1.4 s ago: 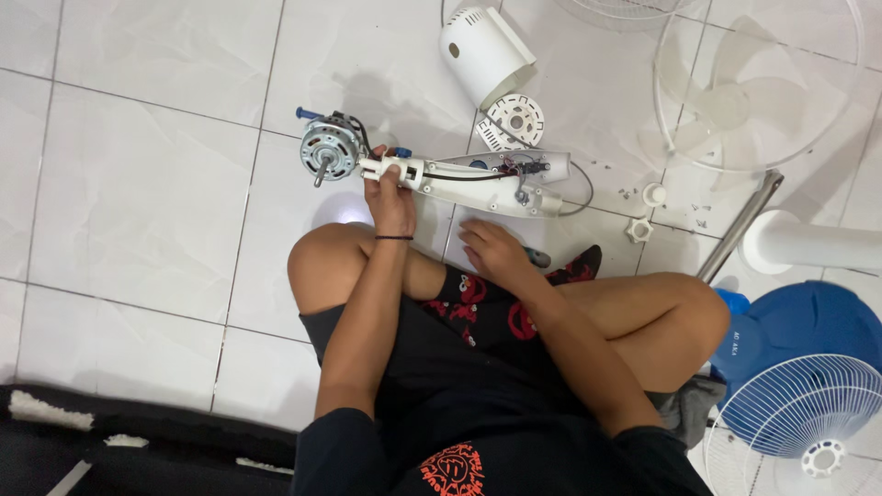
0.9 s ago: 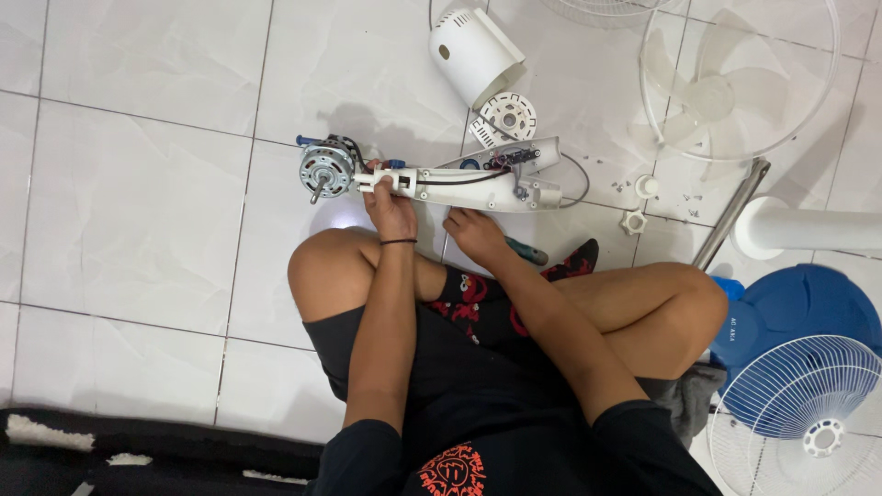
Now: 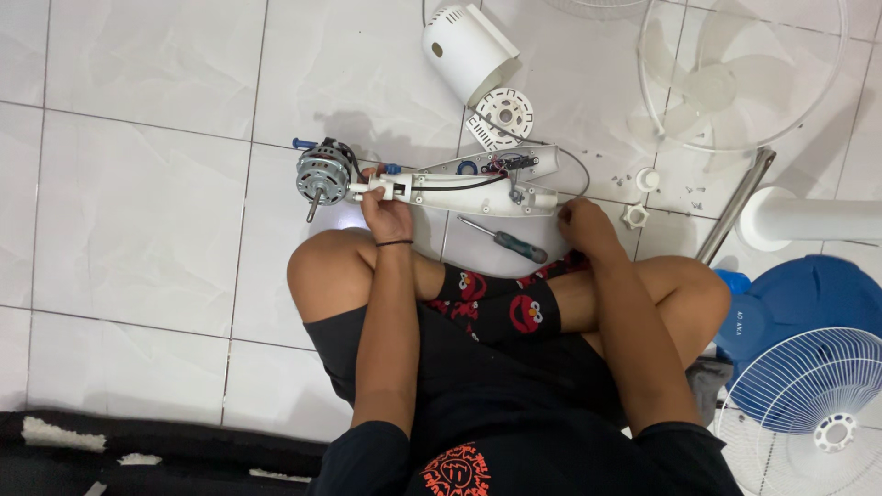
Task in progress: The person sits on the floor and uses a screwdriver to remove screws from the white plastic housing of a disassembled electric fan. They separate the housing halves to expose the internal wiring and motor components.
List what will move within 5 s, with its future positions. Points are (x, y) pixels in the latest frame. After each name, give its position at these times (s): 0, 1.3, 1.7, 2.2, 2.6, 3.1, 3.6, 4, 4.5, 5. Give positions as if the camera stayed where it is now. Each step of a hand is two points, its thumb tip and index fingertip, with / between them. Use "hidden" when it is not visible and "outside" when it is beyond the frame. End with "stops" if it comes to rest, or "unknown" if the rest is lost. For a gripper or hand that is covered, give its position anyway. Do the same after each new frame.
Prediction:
left hand: (381, 191)/(371, 171) (394, 188)/(384, 171) (395, 186)/(391, 170) stops
right hand: (563, 220)/(564, 215) (467, 173)/(465, 166) (403, 171)/(415, 167) (405, 173)/(417, 171) (411, 173)/(401, 166) (415, 177)/(400, 163) (412, 177)/(399, 165) stops

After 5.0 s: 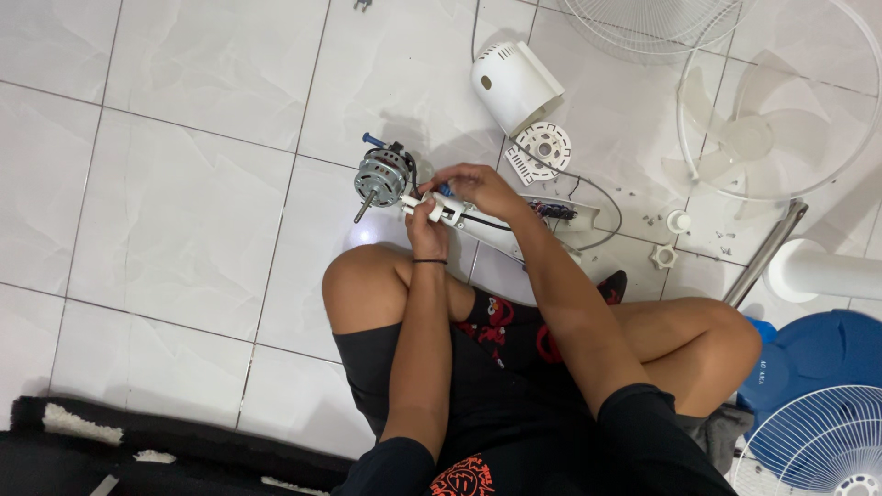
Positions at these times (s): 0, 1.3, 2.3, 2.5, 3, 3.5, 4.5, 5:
white fan housing half with attached motor: (463, 216) (456, 219) (463, 210) (467, 210) (500, 219) stops
white housing half with switch panel: (546, 211) (546, 211) (546, 211) (546, 211) (546, 211) (527, 202) (527, 203) (533, 198)
left hand: (429, 202)/(428, 184) (425, 195)/(420, 183) (407, 198)/(411, 195) (409, 198)/(406, 196) (467, 205)/(466, 184) (455, 188)/(453, 177) (459, 198)/(452, 173) (471, 198)/(456, 176)
right hand: (442, 193)/(437, 182) (463, 177)/(457, 170) outside outside (631, 253)/(628, 239) (582, 213)/(583, 196) (564, 233)/(562, 198) (572, 217)/(563, 206)

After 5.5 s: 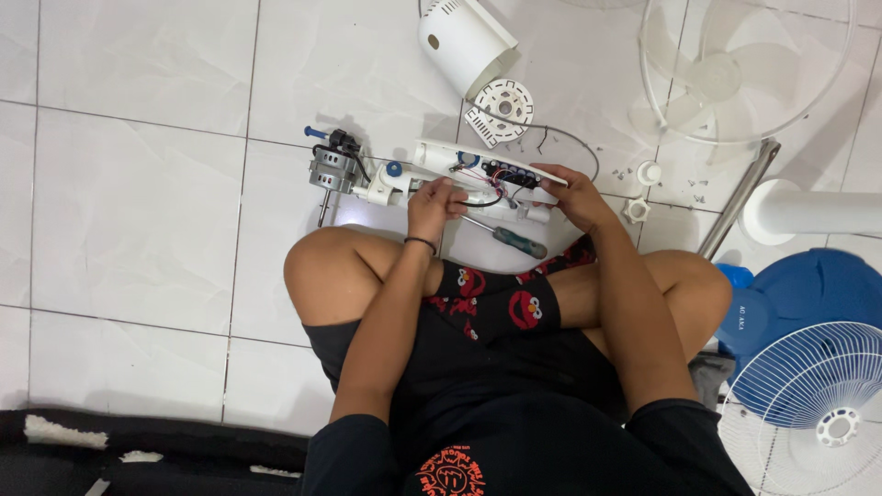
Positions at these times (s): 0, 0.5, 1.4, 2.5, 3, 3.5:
white fan housing half with attached motor: (416, 187) (416, 187) (439, 185) (397, 189) (381, 192) (383, 188)
white housing half with switch panel: (491, 165) (481, 168) (438, 159) (435, 160) (442, 156) (442, 154)
green-handled screwdriver: (504, 236) (504, 236) (504, 236) (509, 234) (493, 205) (463, 206)
left hand: (448, 181)/(453, 183) (457, 178)/(452, 179) (414, 173)/(403, 166) (426, 172)/(422, 171) (406, 159)/(414, 161) (409, 172)/(414, 170)
right hand: (542, 184)/(530, 170) (538, 179)/(539, 159) (530, 206)/(527, 196) (534, 249)/(534, 236) (512, 223)/(518, 211) (478, 225)/(488, 211)

